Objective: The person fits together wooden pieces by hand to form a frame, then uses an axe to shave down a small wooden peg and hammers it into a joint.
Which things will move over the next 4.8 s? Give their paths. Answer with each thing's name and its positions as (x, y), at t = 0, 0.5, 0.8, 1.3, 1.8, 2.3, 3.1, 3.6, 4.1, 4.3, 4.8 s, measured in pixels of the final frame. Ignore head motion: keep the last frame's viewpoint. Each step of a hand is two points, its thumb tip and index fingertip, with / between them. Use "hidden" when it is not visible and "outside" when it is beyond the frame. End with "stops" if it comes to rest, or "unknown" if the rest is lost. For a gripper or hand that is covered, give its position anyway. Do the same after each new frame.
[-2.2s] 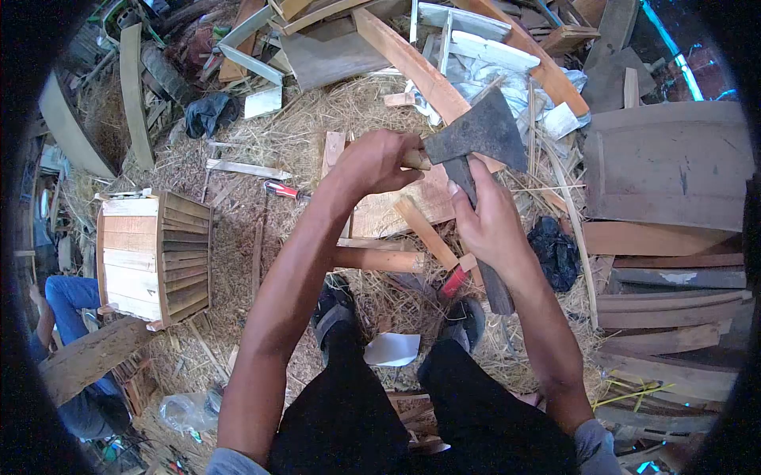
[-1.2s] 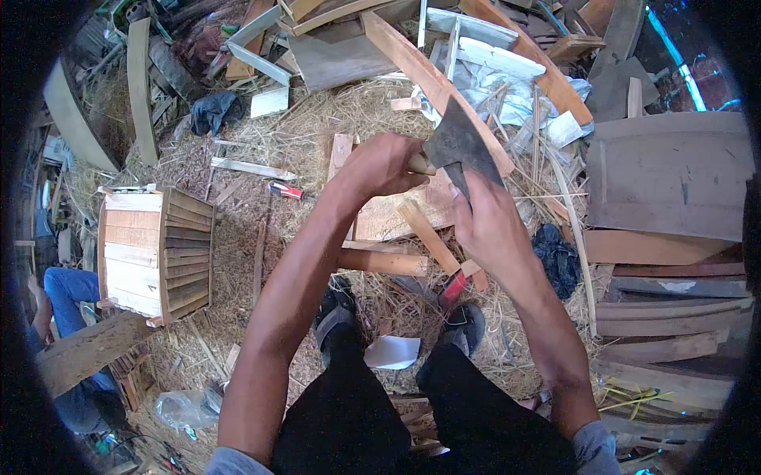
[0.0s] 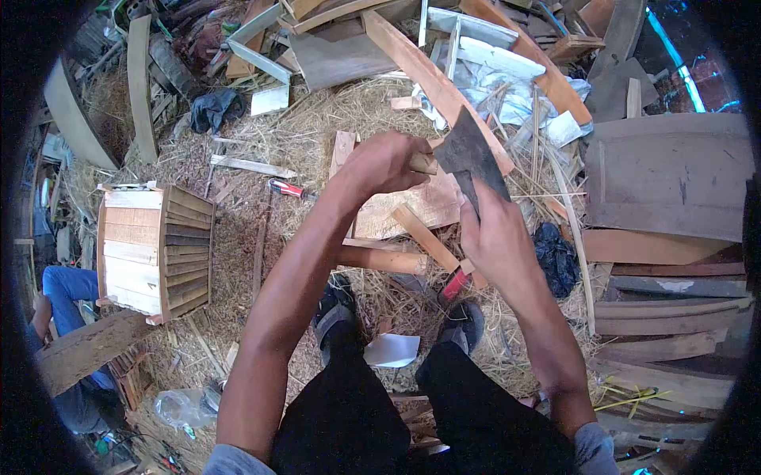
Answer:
axe with dark wooden handle: (468, 186) (477, 199) (467, 216) (480, 235) (480, 235) (480, 235) (475, 225) (494, 207) (483, 196) (469, 189) (470, 189)
right hand: (468, 201)/(467, 179) (467, 202)/(474, 189) (459, 217)/(466, 209) (421, 176)/(425, 165) (426, 179)/(431, 169) (427, 180)/(433, 173) (465, 232)/(482, 221) (473, 214)/(489, 202) (475, 208)/(487, 182) (470, 208)/(477, 179) (467, 205)/(474, 175)

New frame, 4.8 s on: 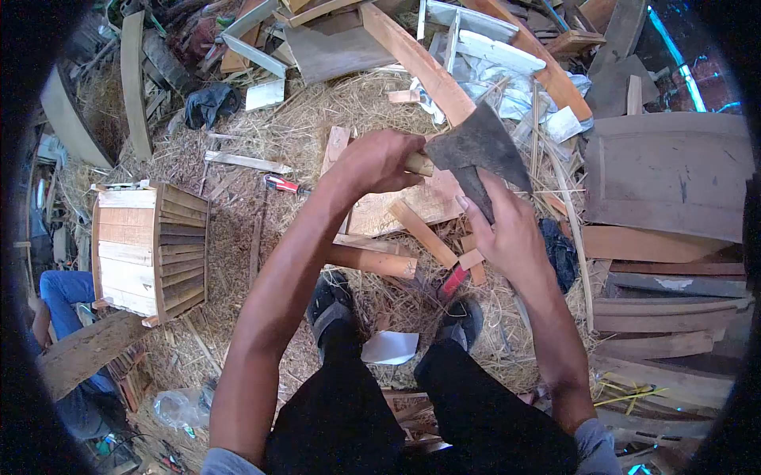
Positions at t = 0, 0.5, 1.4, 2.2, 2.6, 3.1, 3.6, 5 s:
axe with dark wooden handle: (472, 186) (460, 192) (482, 192) (458, 210) (472, 236) (472, 236) (472, 236) (465, 215)
right hand: (469, 203)/(476, 172) (465, 214)/(471, 188) (463, 198)/(473, 184) (449, 215)/(461, 189) (440, 169)/(437, 160) (432, 171)/(427, 169) (433, 173)/(430, 170) (462, 222)/(477, 211)

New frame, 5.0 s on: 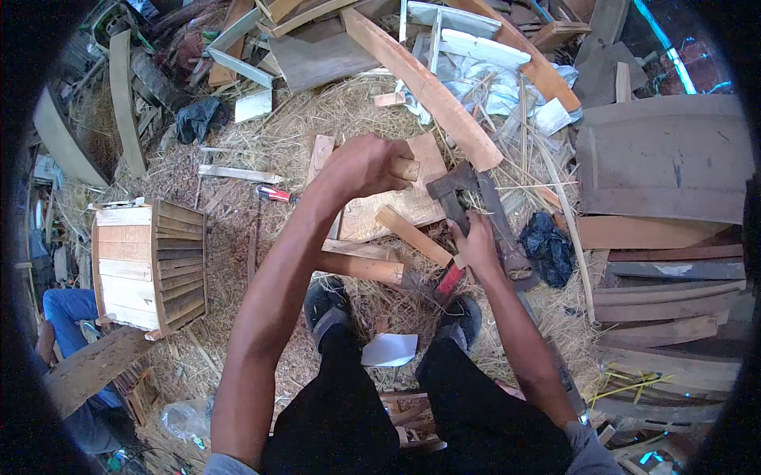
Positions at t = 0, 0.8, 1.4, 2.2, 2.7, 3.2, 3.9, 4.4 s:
axe with dark wooden handle: (457, 214) (467, 193) (468, 179) (446, 171) (444, 172) (470, 183) (451, 182) (455, 171)
left hand: (402, 188)/(405, 158) (402, 189)/(403, 161) (404, 190)/(402, 163) (402, 191)/(390, 170) (402, 194)/(404, 162) (406, 195)/(406, 163) (405, 190)/(394, 163) (407, 193)/(393, 169)
right hand: (453, 222)/(468, 209) (470, 216)/(476, 179) (473, 204)/(475, 163) (482, 191)/(463, 154) (477, 192)/(460, 156) (473, 204)/(477, 170) (474, 207)/(467, 166) (467, 201)/(461, 159)

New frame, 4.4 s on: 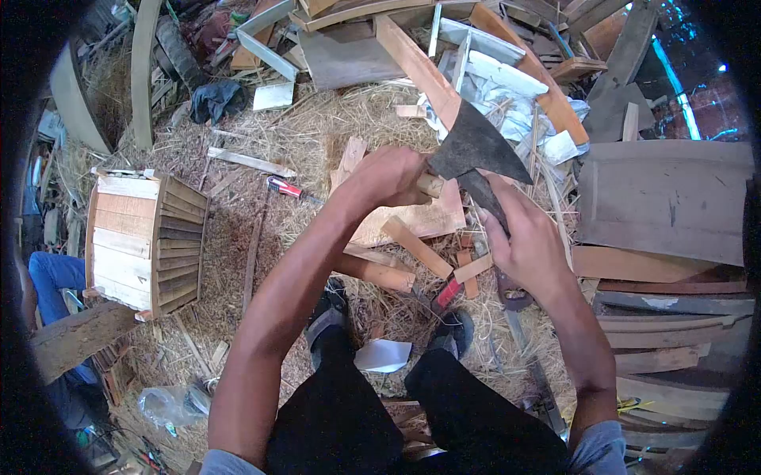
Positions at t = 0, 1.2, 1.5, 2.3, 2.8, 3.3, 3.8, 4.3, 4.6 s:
axe with dark wooden handle: (480, 190) (478, 199) (486, 181) (488, 184) (491, 180) (483, 187) (501, 187) (465, 249) (462, 250)
right hand: (491, 219)/(489, 180) (490, 221)/(489, 189) (494, 205)/(486, 177) (494, 204)/(486, 175) (497, 201)/(487, 172) (494, 200)/(485, 171) (500, 206)/(497, 182) (459, 259)/(460, 242) (457, 261)/(459, 242)

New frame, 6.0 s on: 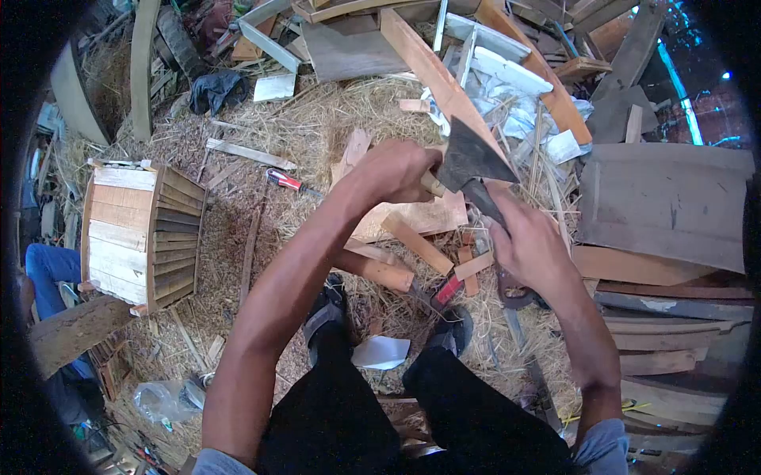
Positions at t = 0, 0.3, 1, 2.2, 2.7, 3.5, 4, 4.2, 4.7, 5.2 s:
axe with dark wooden handle: (480, 197) (483, 200) (496, 192) (492, 266) (492, 266) (492, 266) (492, 266) (492, 266) (473, 245) (518, 211)
wooden slat frame: (371, 236) (370, 236) (369, 233) (387, 237) (396, 249) (411, 221) (419, 218) (425, 217) (418, 215) (417, 215)
left hand: (425, 193)/(433, 168) (424, 198)/(430, 170) (425, 194)/(430, 170) (428, 214)/(446, 177) (428, 210)/(441, 186) (437, 195)/(426, 164) (448, 162)/(445, 153) (465, 144)/(449, 165) (467, 152)/(450, 168) (468, 155)/(449, 171)
right hand: (499, 224)/(493, 184) (499, 225)/(497, 186) (503, 216)/(504, 176) (449, 235)/(445, 229) (448, 227)/(450, 199) (445, 170)/(428, 166) (469, 177)/(453, 174) (474, 184)/(455, 180) (457, 254)/(474, 245) (501, 213)/(512, 205)

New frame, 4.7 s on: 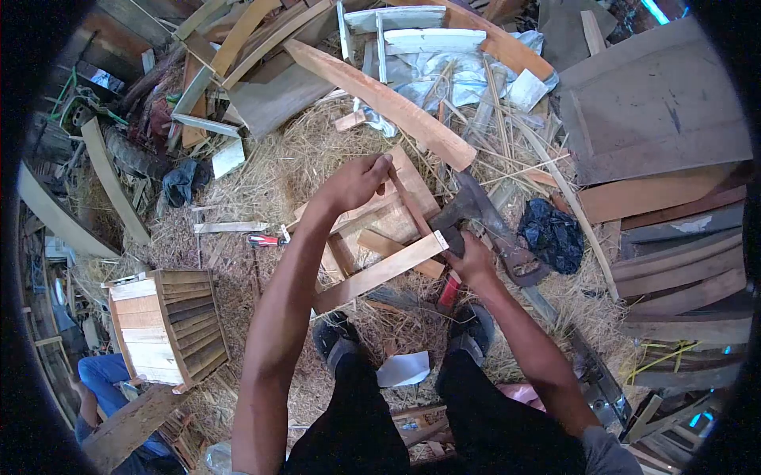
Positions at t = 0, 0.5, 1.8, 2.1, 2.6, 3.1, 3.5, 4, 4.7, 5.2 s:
axe with dark wooden handle: (454, 240) (460, 201) (429, 188) (429, 187) (450, 216) (414, 201) (418, 202) (472, 235) (427, 302) (427, 302)
wooden slat frame: (369, 240) (367, 240) (368, 251) (367, 251) (352, 261) (351, 262) (352, 265) (340, 283) (355, 199) (338, 196)
left hand: (391, 156)/(387, 177) (391, 159)/(387, 180) (386, 172)/(381, 193) (387, 173)/(382, 193) (348, 183)/(359, 200) (361, 185)/(365, 199) (366, 189)/(365, 208) (298, 230)/(321, 224) (353, 243)/(341, 200) (341, 252)/(327, 208)
right hand: (443, 253)/(461, 236) (451, 206)/(464, 190) (428, 205)/(435, 183) (430, 206)/(434, 184) (444, 229)/(455, 210) (411, 225)/(417, 199) (417, 221)/(421, 194) (467, 222)/(473, 205) (363, 242)/(360, 207) (352, 251)/(334, 220)

